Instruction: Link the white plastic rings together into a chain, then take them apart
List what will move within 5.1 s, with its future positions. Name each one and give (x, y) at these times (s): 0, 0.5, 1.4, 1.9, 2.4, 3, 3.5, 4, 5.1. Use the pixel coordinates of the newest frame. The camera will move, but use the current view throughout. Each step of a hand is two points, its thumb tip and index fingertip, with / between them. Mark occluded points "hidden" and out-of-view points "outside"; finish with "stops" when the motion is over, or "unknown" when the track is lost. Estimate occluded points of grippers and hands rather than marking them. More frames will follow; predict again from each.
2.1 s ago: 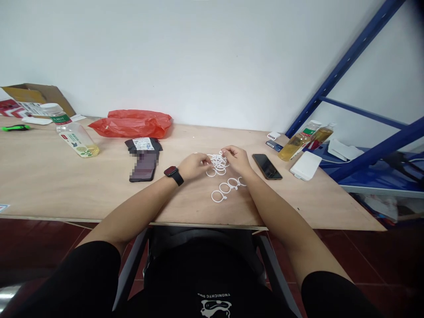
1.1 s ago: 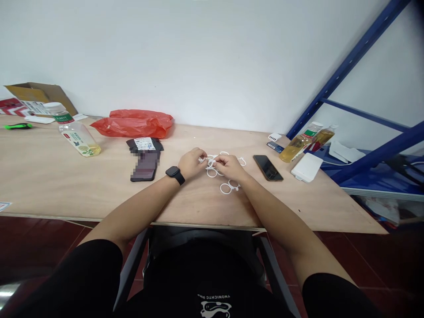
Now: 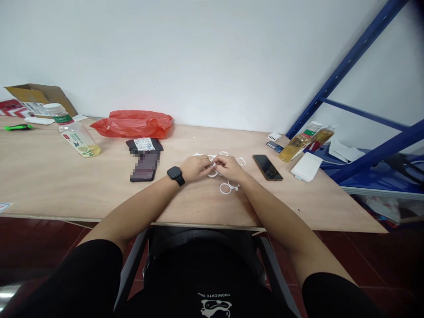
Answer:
white plastic ring: (233, 184) (233, 184) (233, 184) (233, 184) (233, 184) (233, 184) (233, 184) (233, 184) (224, 181)
right hand: (217, 167)/(213, 167) (217, 163)/(212, 164) (220, 157)/(216, 152) (219, 157)/(216, 153) (217, 160)/(212, 160) (216, 164)/(212, 165) (216, 165)/(214, 166) (218, 166)/(215, 166) (224, 153)/(223, 148)

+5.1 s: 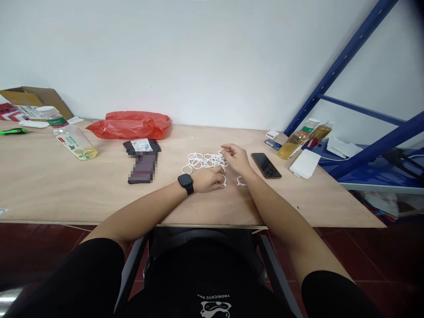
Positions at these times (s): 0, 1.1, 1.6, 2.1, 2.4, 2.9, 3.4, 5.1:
white plastic ring: (242, 180) (242, 180) (242, 180) (212, 156) hidden hidden hidden hidden
left hand: (224, 187)/(222, 185) (213, 164)/(210, 166) (207, 162)/(205, 161) (212, 157)/(213, 157) (206, 158)/(207, 161) (211, 163)/(207, 166) (211, 164)/(208, 166) (207, 165)/(201, 148)
right hand: (222, 152)/(220, 147) (220, 162)/(215, 163) (244, 178)/(237, 177) (217, 153)/(216, 153) (211, 158)/(208, 153) (212, 163)/(209, 161) (212, 162)/(211, 160) unknown

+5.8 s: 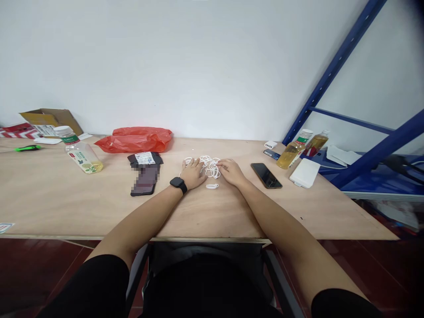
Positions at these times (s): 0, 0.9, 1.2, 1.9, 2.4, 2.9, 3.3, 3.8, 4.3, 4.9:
white plastic ring: hidden hidden hidden (215, 176) (214, 174) (213, 175) (213, 176) (214, 188) stops
left hand: (207, 175)/(205, 163) (210, 177)/(207, 164) (209, 173)/(208, 164) (212, 176)/(213, 174) (212, 172)/(211, 172) (212, 173)/(212, 172) (212, 172)/(211, 172) (203, 170)/(201, 170) (206, 171)/(207, 171) (211, 176)/(212, 170)
right hand: (219, 166)/(215, 166) (218, 172)/(215, 172) (217, 175)/(215, 174) (216, 170)/(211, 170) (212, 175)/(209, 169) (210, 178)/(209, 170) (211, 179)/(209, 172) (210, 183)/(210, 180) (213, 176)/(209, 171) (213, 173)/(210, 171)

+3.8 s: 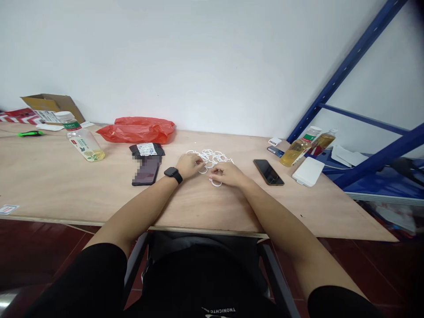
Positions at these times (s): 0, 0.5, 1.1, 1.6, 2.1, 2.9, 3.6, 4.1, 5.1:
white plastic ring: (203, 169) (206, 169) (209, 167) (211, 167) (211, 169) (210, 181) (207, 187) stops
left hand: (205, 164)/(203, 164) (207, 165)/(209, 165) (213, 170)/(214, 164) (213, 168)/(214, 166) (214, 166)/(214, 168) (217, 187)/(217, 183) (215, 169)/(213, 168) (212, 167)/(211, 167) (208, 164)/(207, 164)
right hand: (211, 177)/(211, 175) (214, 170)/(210, 165) (214, 167)/(211, 165) (214, 168)/(213, 167) (213, 167)/(213, 168) (218, 170)/(218, 171) (219, 170)/(213, 167) (215, 173)/(211, 169) (214, 173)/(222, 175)

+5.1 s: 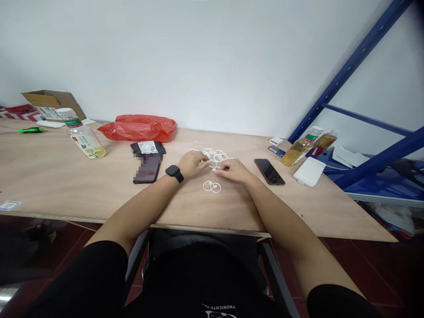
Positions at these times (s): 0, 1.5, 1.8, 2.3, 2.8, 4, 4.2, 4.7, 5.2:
white plastic ring: (217, 170) (225, 189) stops
white plastic ring: hidden hidden hidden (213, 165) (217, 168) (225, 180) stops
left hand: (209, 163)/(208, 162) (210, 167)/(214, 164) (213, 166)/(212, 167) (212, 166)/(211, 164) (198, 163)/(199, 161) (206, 161)/(205, 162) (207, 162)/(206, 163) (207, 164)/(207, 165) (204, 164)/(202, 162)
right hand: (215, 172)/(222, 174) (215, 172)/(214, 171) (215, 171)/(214, 172) (216, 169)/(215, 171) (217, 169)/(217, 168) (213, 169)/(212, 164) (213, 168)/(211, 165) (214, 167)/(213, 169) (218, 168)/(217, 169)

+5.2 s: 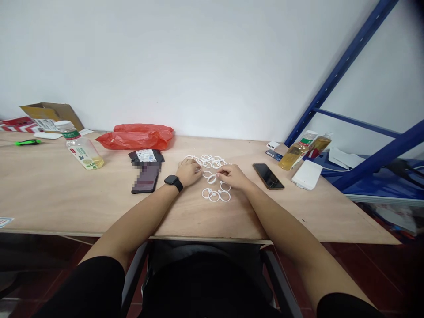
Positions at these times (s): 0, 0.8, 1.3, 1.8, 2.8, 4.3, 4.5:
white plastic ring: hidden (213, 169) (214, 173) (215, 173) (210, 181) stops
left hand: (203, 170)/(201, 169) (206, 171)/(206, 170) (209, 172)/(210, 173) (192, 163)/(191, 162) (188, 160)/(189, 158) (190, 160)/(191, 158) (195, 160)/(195, 158)
right hand: (217, 174)/(216, 176) (214, 175)/(212, 166) (212, 178)/(209, 170) (214, 177)/(212, 172) (218, 171)/(216, 170) (220, 162)/(221, 163) (219, 166)/(219, 164)

